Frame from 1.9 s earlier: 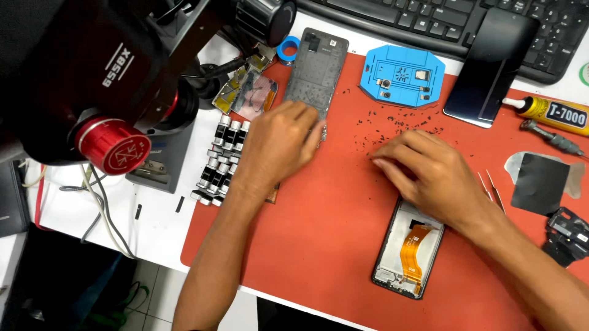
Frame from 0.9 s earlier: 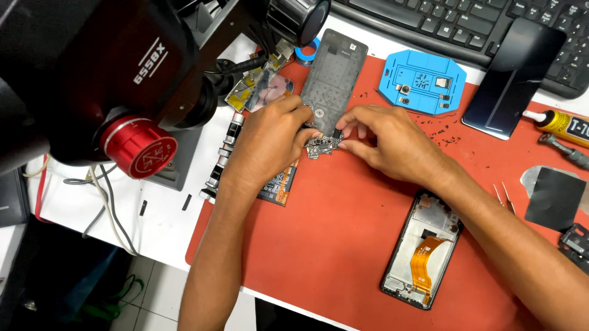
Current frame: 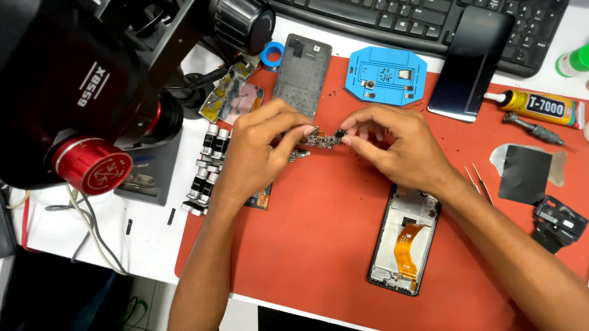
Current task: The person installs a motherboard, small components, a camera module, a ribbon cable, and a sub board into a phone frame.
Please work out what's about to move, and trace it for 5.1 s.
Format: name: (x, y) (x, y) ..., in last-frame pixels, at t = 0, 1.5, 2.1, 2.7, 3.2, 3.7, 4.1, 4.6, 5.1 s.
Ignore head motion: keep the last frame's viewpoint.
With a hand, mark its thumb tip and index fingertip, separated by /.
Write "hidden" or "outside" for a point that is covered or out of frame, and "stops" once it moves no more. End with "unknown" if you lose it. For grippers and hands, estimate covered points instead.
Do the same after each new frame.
phone motherboard: (322, 140) (426, 195) (423, 197) stops
left hand: (311, 125)/(316, 128) (407, 198)/(432, 174) (402, 203)/(424, 182) (405, 208)/(421, 186) (405, 199)/(420, 187) (403, 202)/(419, 187) (405, 204)/(420, 188) (408, 207)/(423, 187) (404, 202)/(424, 186)
right hand: (348, 140)/(344, 129) (449, 207)/(453, 186) (442, 208)/(447, 187) (443, 206)/(447, 193) stops

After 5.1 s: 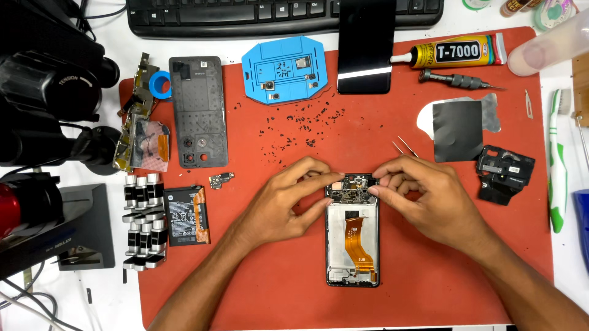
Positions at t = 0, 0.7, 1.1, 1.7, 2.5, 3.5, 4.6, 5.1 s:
left hand: (330, 200)/(343, 179) (332, 200)/(341, 181) (330, 196)/(338, 181) (331, 193)/(338, 180) (345, 207)/(336, 176) (346, 206)/(340, 183) (346, 202)/(337, 168) (347, 202)/(329, 176)
right hand: (379, 190)/(376, 176) (380, 187)/(376, 177) (379, 189)/(375, 178) (372, 200)/(372, 176) (366, 213)/(367, 177) (362, 211)/(368, 177) (364, 205)/(368, 170) (364, 206)/(368, 171)

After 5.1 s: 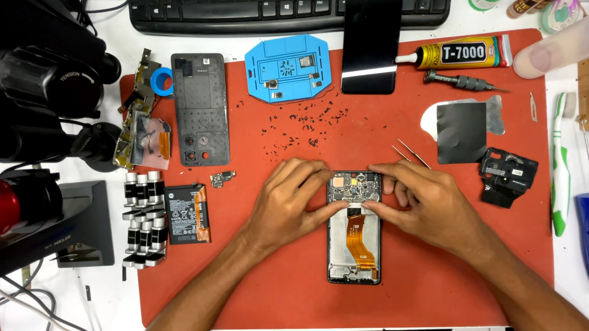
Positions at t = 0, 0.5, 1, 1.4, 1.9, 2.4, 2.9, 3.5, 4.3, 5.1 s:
left hand: (350, 203)/(332, 175) (351, 202)/(330, 186) (343, 205)/(327, 192) (342, 206)/(329, 193) (337, 210)/(332, 192) (339, 211)/(346, 200) (344, 217)/(343, 200) (342, 214)/(343, 201) (337, 217)/(336, 198) (339, 199)/(327, 206)
right hand: (366, 206)/(371, 171) (367, 204)/(371, 170) (365, 202)/(367, 171) (365, 203)/(364, 191) (367, 201)/(361, 188) (365, 205)/(366, 198) (368, 211)/(375, 204) (367, 214)/(366, 203) (356, 206)/(354, 195) (346, 201)/(351, 197)

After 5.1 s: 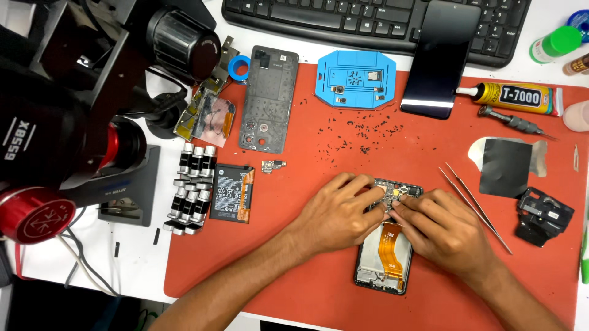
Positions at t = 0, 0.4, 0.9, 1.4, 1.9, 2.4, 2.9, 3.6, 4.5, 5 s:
small dark camera module: (378, 89) (378, 89) (378, 89) (377, 89) (386, 102) (407, 157) (396, 188) (391, 187) (396, 187) (396, 188)
left hand: (386, 207)/(372, 212) (386, 209)/(377, 205) (366, 125)/(365, 120) (363, 88)/(367, 86) (383, 105)/(389, 94) (401, 162)/(405, 161) (388, 183)/(398, 175) (380, 194)/(389, 190) stops
right hand: (392, 211)/(398, 207) (393, 211)/(401, 210) (396, 114)/(396, 109) (388, 88)/(385, 85) (398, 101)/(397, 98) (420, 164)/(418, 160) (409, 191)/(409, 189) (402, 190)/(401, 186) stops

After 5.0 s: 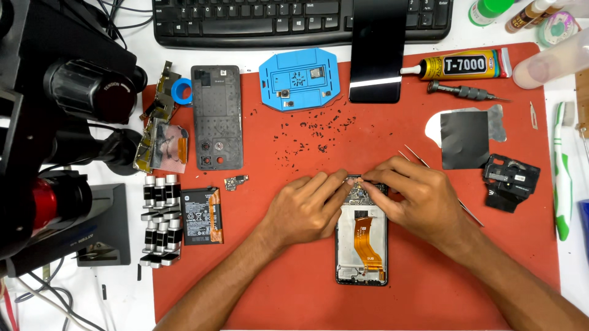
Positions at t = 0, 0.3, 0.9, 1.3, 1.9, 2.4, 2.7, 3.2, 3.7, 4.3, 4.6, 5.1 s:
right hand: (364, 180)/(364, 179) (364, 179)/(363, 179) (366, 178)/(367, 179) (367, 179)/(367, 180) (372, 182)/(370, 185) (369, 189)/(373, 189) (367, 193)/(374, 189) (369, 193)/(376, 190) (383, 180)/(376, 179) (383, 180)/(376, 174) (381, 180)/(375, 173) (377, 180)/(372, 173)

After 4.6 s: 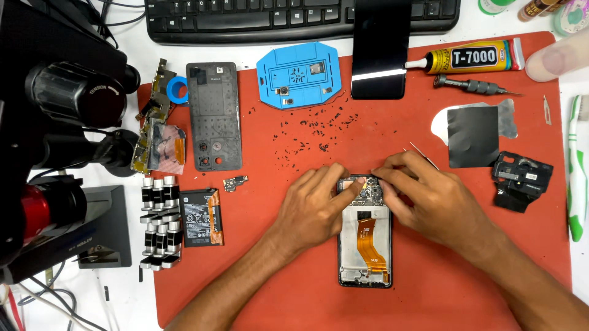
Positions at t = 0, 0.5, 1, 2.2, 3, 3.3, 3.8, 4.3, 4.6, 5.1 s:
small silver component: (327, 90) (327, 90) (327, 90) (325, 90) (360, 183) (356, 184) (357, 185) (358, 185) stops
left hand: (353, 190)/(360, 182) (345, 189)/(361, 180) (338, 195)/(360, 179) (312, 99)/(317, 87) (348, 188)/(355, 182) (346, 197)/(348, 193) (341, 197)/(353, 190) (339, 194)/(356, 190) (342, 200)/(356, 195) (344, 195)/(356, 184)
right hand: (385, 179)/(379, 172) (381, 179)/(376, 172) (370, 168)/(364, 158) (334, 87)/(331, 85) (371, 183)/(366, 180) (368, 182)/(367, 181) (371, 185)/(370, 188) (372, 186)/(370, 189) (374, 183)/(372, 185) (375, 187)/(371, 181)

